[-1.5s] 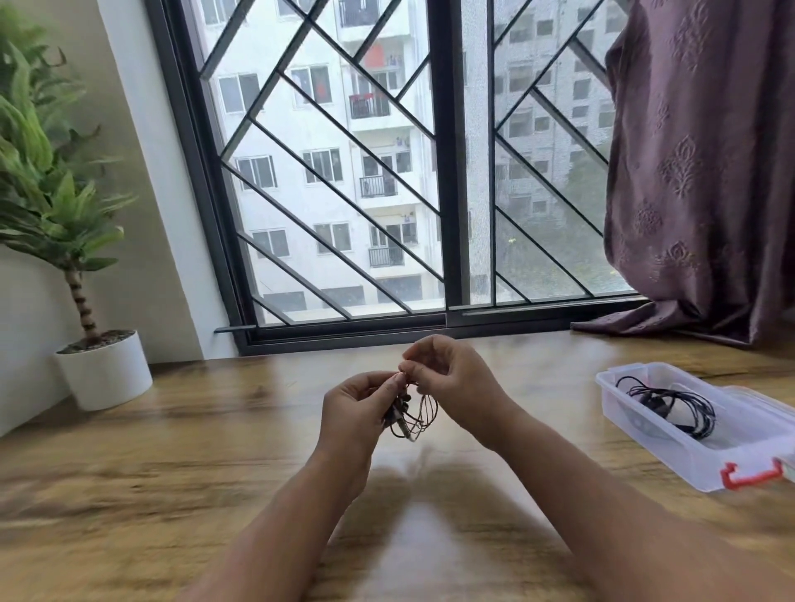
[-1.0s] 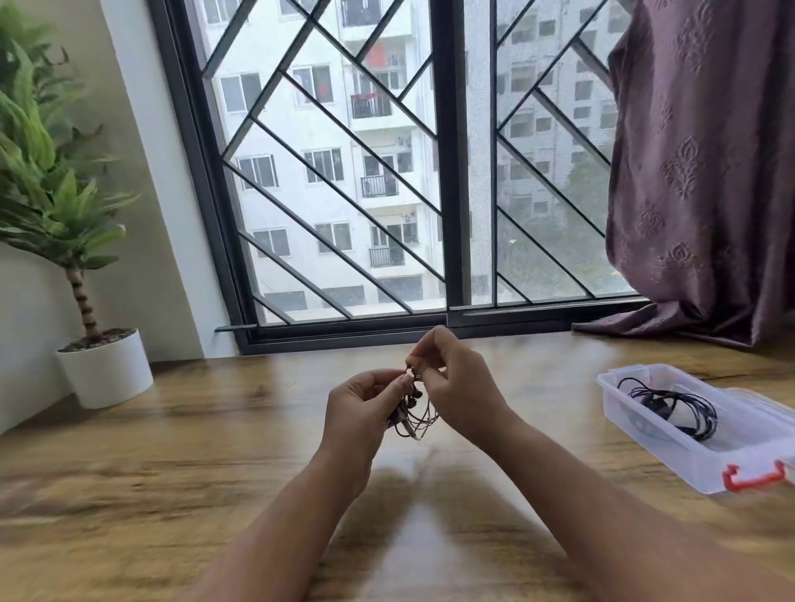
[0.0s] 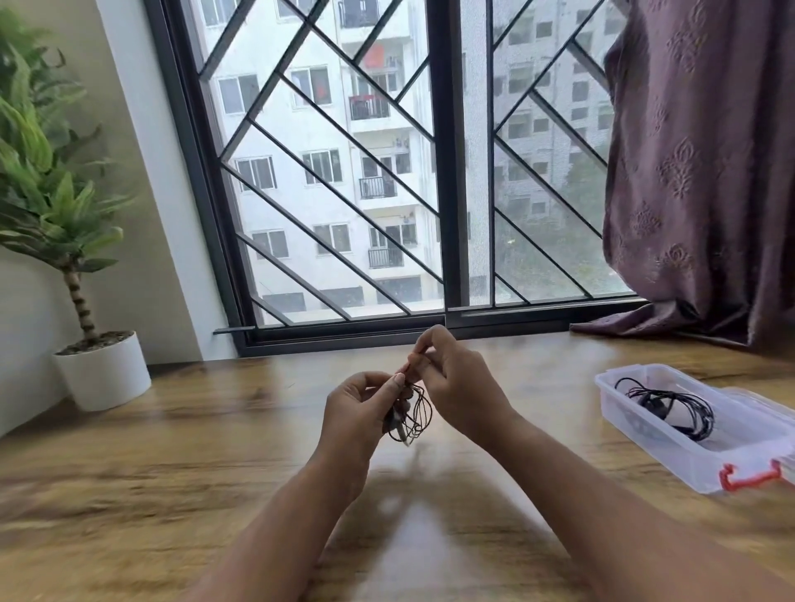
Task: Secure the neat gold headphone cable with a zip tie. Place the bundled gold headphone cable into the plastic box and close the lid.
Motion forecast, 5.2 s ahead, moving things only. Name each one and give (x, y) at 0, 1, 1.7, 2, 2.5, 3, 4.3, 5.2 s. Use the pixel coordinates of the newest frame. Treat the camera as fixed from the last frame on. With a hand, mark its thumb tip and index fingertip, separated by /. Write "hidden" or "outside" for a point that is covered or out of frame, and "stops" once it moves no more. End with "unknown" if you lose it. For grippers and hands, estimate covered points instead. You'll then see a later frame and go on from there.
coiled gold headphone cable: (407, 412) (376, 396) (418, 403) (443, 405) (650, 370) (688, 412) (686, 414) (753, 365)
clear plastic lid: (768, 417) (768, 417) (768, 417) (768, 417) (768, 417) (768, 417) (768, 417) outside
left hand: (399, 378)/(402, 383) (386, 384)/(380, 380) (408, 398)/(409, 395) (427, 404)/(427, 402) (623, 361)/(614, 358) (670, 403)/(628, 397) (663, 361)/(670, 342) (771, 398)/(739, 392)
right hand: (414, 356)/(417, 358) (412, 367)/(400, 364) (426, 379)/(422, 382) (452, 378)/(452, 379) (674, 364)/(660, 357) (736, 399)/(706, 391) (674, 349)/(665, 343) outside

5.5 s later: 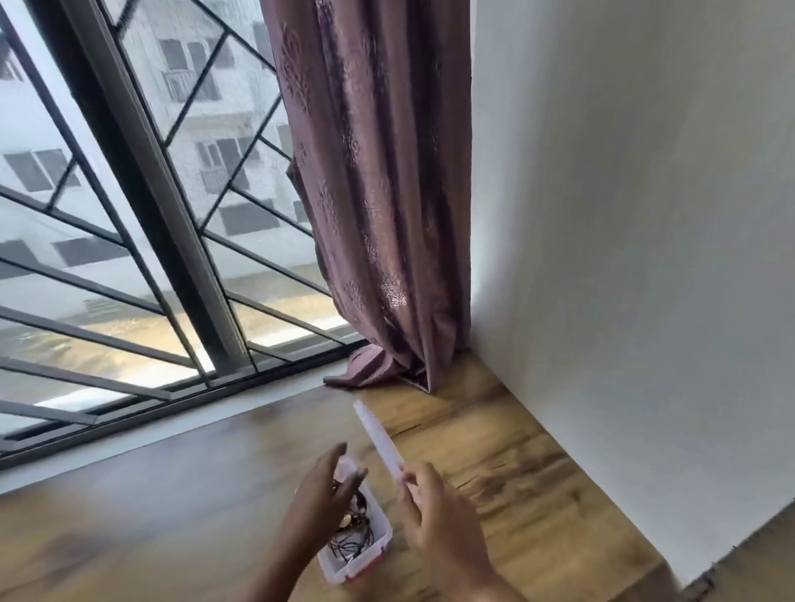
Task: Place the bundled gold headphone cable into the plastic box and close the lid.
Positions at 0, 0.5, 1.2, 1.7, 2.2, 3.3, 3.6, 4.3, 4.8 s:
clear plastic box with red latches: (352, 531) (346, 520) (348, 532) (353, 518) (355, 518) (352, 515) (376, 541) (403, 583) outside
clear plastic lid: (386, 452) (345, 505) (347, 519) (348, 506) (350, 506) (350, 504) (374, 531) (400, 577) outside
left hand: (362, 469)/(346, 441) (320, 464)/(316, 458) (318, 475)/(313, 480) (310, 524)/(303, 525) (315, 532)/(301, 531) (311, 521)/(308, 522) (358, 567)/(318, 528) outside outside
right hand: (393, 489)/(399, 486) (380, 523)/(376, 511) (384, 533)/(383, 512) (389, 485)/(382, 460) (388, 487)/(382, 462) (393, 492)/(393, 498) (420, 548)/(407, 510) outside/(433, 556) outside/(460, 598)

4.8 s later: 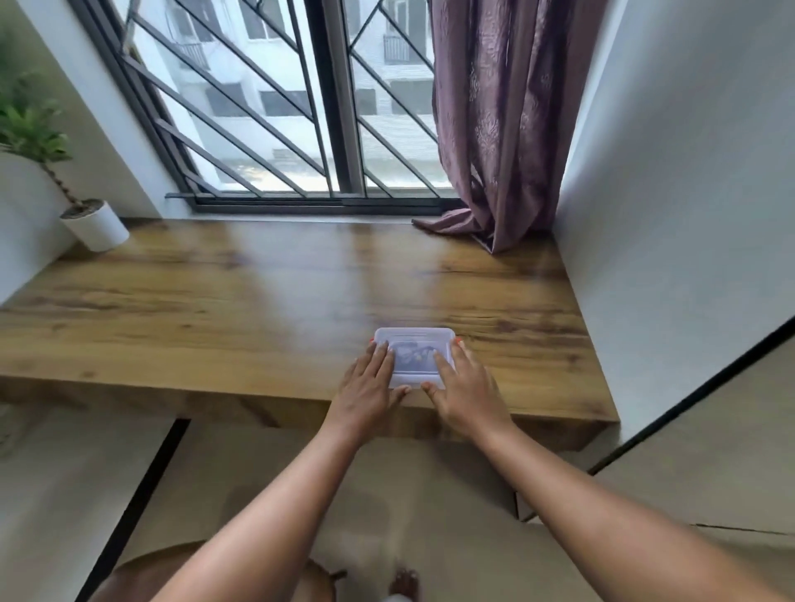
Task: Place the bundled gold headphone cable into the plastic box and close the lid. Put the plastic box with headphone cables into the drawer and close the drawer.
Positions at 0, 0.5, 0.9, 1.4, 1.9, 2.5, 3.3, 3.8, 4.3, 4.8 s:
wooden desk drawer: (416, 425) (416, 425) (408, 420) (399, 422) (392, 424) (393, 440) (386, 472) (387, 495) stops
left hand: (407, 382)/(389, 344) (352, 416)/(379, 423) (337, 409)/(377, 406) (335, 416)/(375, 417) (408, 464)/(393, 435) (399, 479)/(389, 440) (399, 527)/(393, 479) (397, 546)/(392, 499) (397, 502)/(386, 458) (400, 363)/(369, 341)
right hand: (426, 382)/(438, 356) (485, 421)/(455, 417) (507, 422)/(471, 410) (511, 427)/(480, 418) (412, 459)/(424, 431) (424, 467)/(424, 434) (407, 527)/(420, 480) (406, 552)/(417, 506) (405, 510)/(426, 466) (427, 369)/(461, 343)

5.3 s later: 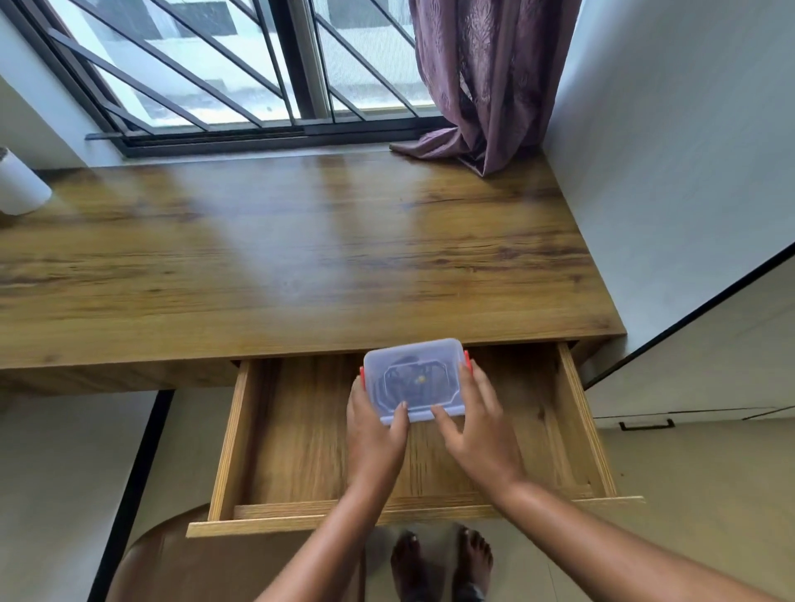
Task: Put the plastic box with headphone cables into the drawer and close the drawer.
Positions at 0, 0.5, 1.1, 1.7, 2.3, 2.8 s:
clear plastic box with red latches: (416, 382) (407, 419) (406, 412) (406, 412) hidden hidden
clear plastic lid: (416, 377) (407, 415) (405, 409) (405, 409) hidden hidden
wooden desk drawer: (410, 437) (410, 437) (410, 437) (411, 427) (409, 391) (408, 370)
left hand: (403, 403)/(367, 371) (397, 434)/(366, 407) (418, 493)/(414, 455) (412, 503)/(400, 464) (406, 404)/(386, 356) (402, 363)/(381, 317)
right hand: (435, 407)/(464, 357) (426, 438)/(444, 397) (426, 505)/(424, 466) (440, 500)/(432, 462) (431, 404)/(426, 360) (426, 362)/(424, 320)

